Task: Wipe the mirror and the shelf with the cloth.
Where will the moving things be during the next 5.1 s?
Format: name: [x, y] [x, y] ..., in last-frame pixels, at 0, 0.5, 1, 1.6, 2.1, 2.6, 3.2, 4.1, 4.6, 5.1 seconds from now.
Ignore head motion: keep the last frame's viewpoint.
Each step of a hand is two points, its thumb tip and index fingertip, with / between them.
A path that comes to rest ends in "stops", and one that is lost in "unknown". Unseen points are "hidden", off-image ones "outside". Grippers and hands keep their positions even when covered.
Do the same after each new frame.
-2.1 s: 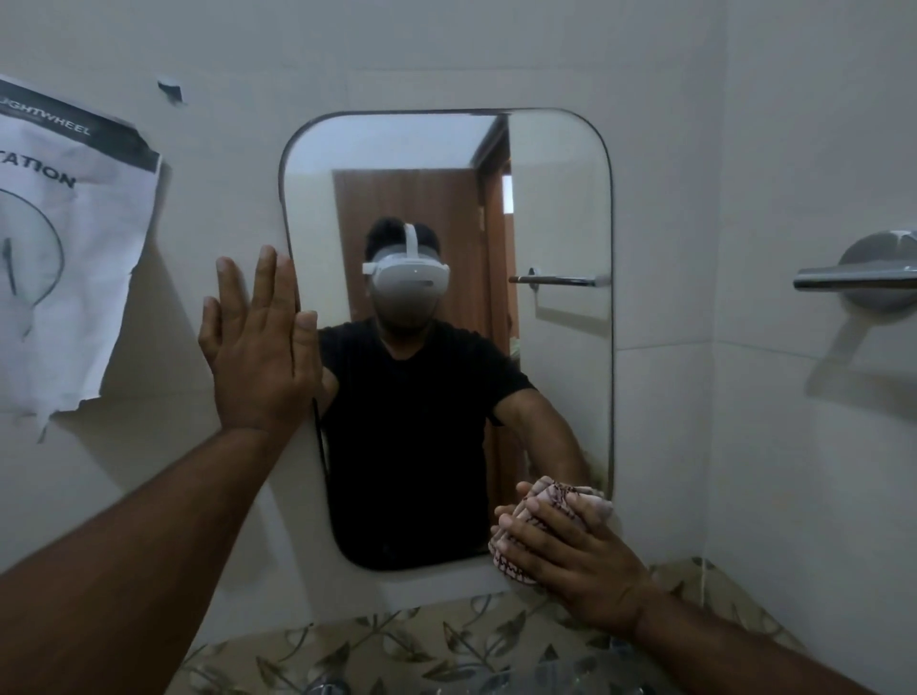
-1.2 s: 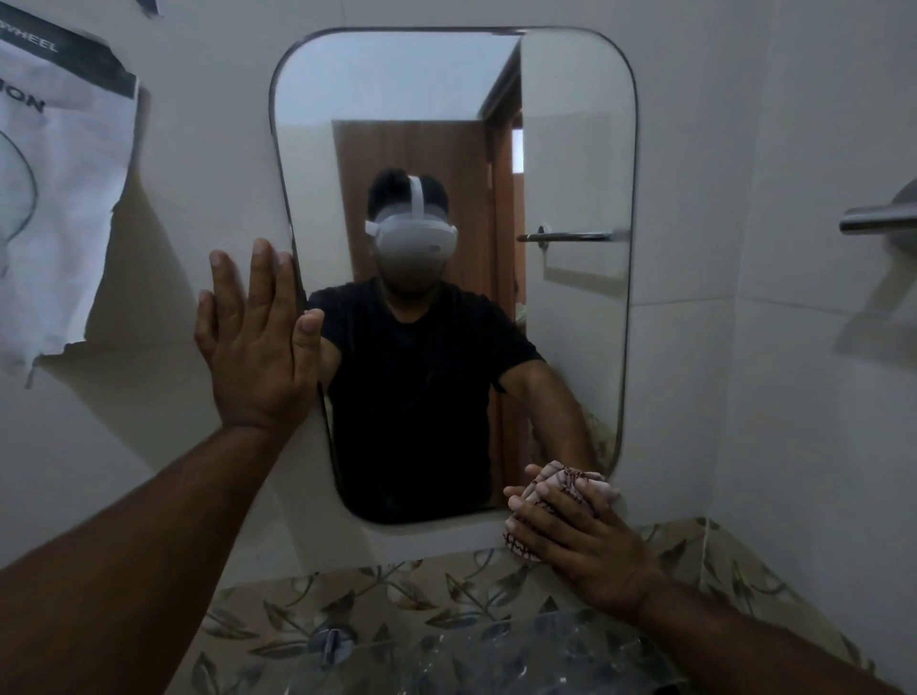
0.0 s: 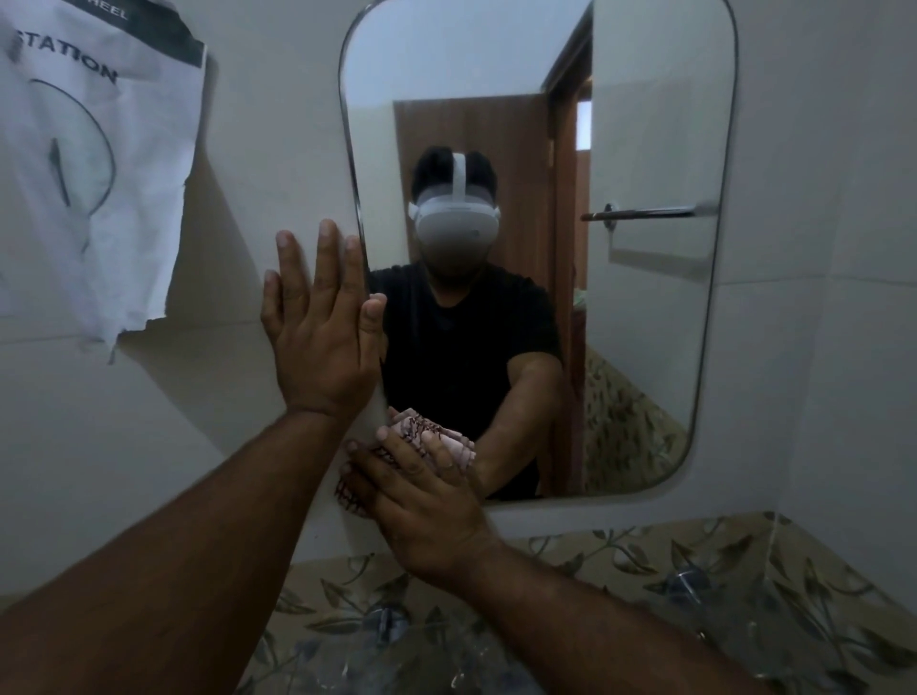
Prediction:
checkered cloth: [408, 456] [397, 523] [365, 652] [369, 648] [585, 617] [756, 613] [371, 661] [758, 618] outside [735, 694]
left hand: [365, 299]/[336, 239] [324, 548]/[328, 493] [295, 689]/[307, 650] [300, 684]/[310, 638] [316, 694]/[316, 639] outside/[312, 642] [306, 689]/[316, 640] outside/[311, 642] outside/[309, 642] [319, 672]/[316, 627]
right hand: [383, 497]/[354, 460] [374, 566]/[358, 518] outside/[334, 639] outside/[315, 644] [576, 673]/[558, 598] [732, 642]/[714, 589] outside/[326, 648] [725, 631]/[714, 595] outside [806, 687]/[723, 640]

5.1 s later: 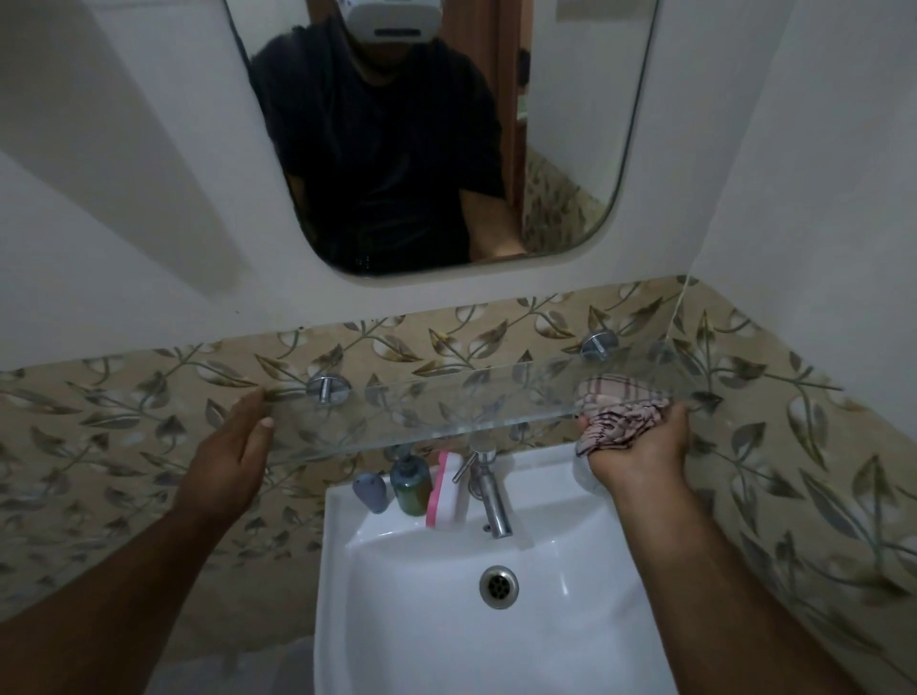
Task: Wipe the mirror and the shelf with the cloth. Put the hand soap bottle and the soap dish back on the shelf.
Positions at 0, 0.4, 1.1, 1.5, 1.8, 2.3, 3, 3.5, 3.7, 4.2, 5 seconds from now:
checkered cloth: [620, 411] [502, 426] [297, 448] [492, 435] [624, 401] [659, 397] [522, 444] [522, 489] stops
green hand soap pump bottle: [411, 484] [411, 484] [411, 484] [411, 484] [411, 484] [411, 484] [411, 484] [411, 484] [411, 484] [405, 470] [336, 530]
small blue bottle: [371, 492] [371, 492] [371, 492] [371, 492] [371, 492] [371, 492] [371, 492] [371, 492] [371, 492] [372, 488] [305, 492]
left hand: [266, 422]/[262, 396] [243, 425]/[253, 411] [248, 426]/[262, 406] [248, 431]/[253, 409] [244, 433]/[251, 410] [246, 430]/[250, 413] [266, 440]/[251, 405] [317, 537]/[267, 500] [357, 518]/[328, 474] [372, 492]/[379, 486] [304, 496]/[306, 463]
right hand: [675, 401]/[621, 380] [562, 397]/[492, 394] [345, 424]/[288, 424] [544, 426]/[490, 413] [701, 404]/[629, 377] [702, 377]/[655, 363] [523, 470]/[517, 440] [431, 524]/[429, 506] [375, 496]/[399, 441] [398, 469]/[409, 459] [312, 511]/[341, 459]

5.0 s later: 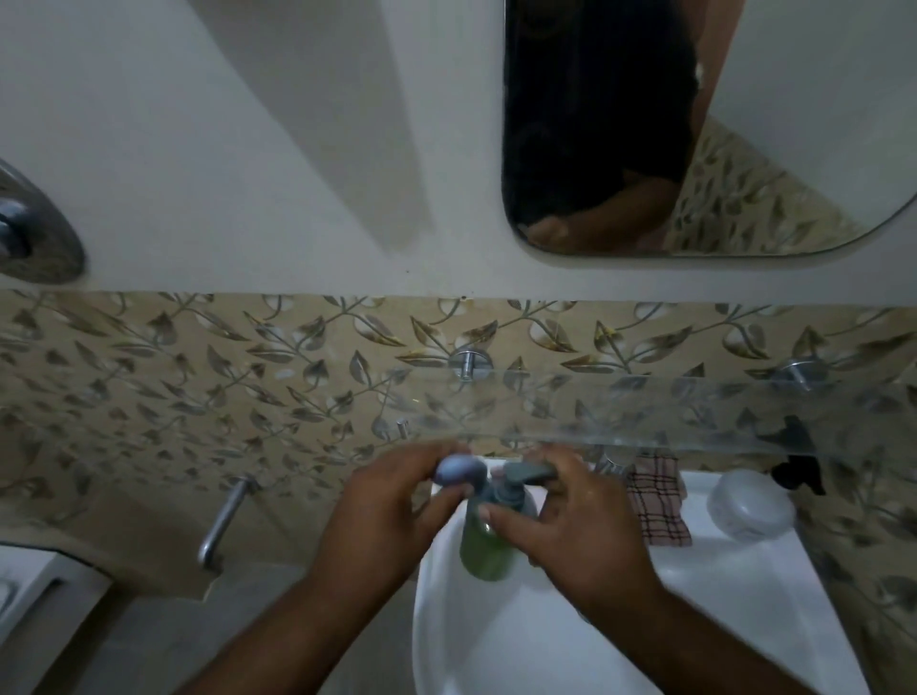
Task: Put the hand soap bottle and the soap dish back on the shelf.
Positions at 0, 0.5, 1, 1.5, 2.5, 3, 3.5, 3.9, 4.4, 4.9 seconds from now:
green hand soap pump bottle: [494, 527] [506, 343] [505, 346] stops
small blue bottle: [458, 474] [460, 347] [456, 349] [450, 356] [458, 361] stops
pink and white soap dish: [563, 486] [563, 486] [563, 486] [563, 486] [563, 486] [563, 486] [566, 483] [551, 485] [563, 451] [617, 389]
left hand: [458, 479]/[464, 445] [459, 346]/[457, 316] [466, 364]/[457, 329] [470, 382]/[451, 342] [489, 370]/[441, 305] [557, 510]/[543, 473] [586, 524]/[560, 500] [555, 522]/[537, 491] [550, 478]/[542, 468] [618, 390]/[619, 432]
right hand: [480, 504]/[510, 453] [483, 310]/[519, 287] [484, 321]/[513, 292] [485, 347]/[514, 294] [503, 373]/[535, 290] [621, 410]/[637, 358] [616, 440]/[640, 375] [620, 436]/[640, 372] [639, 410]/[645, 373] [631, 406]/[643, 359]

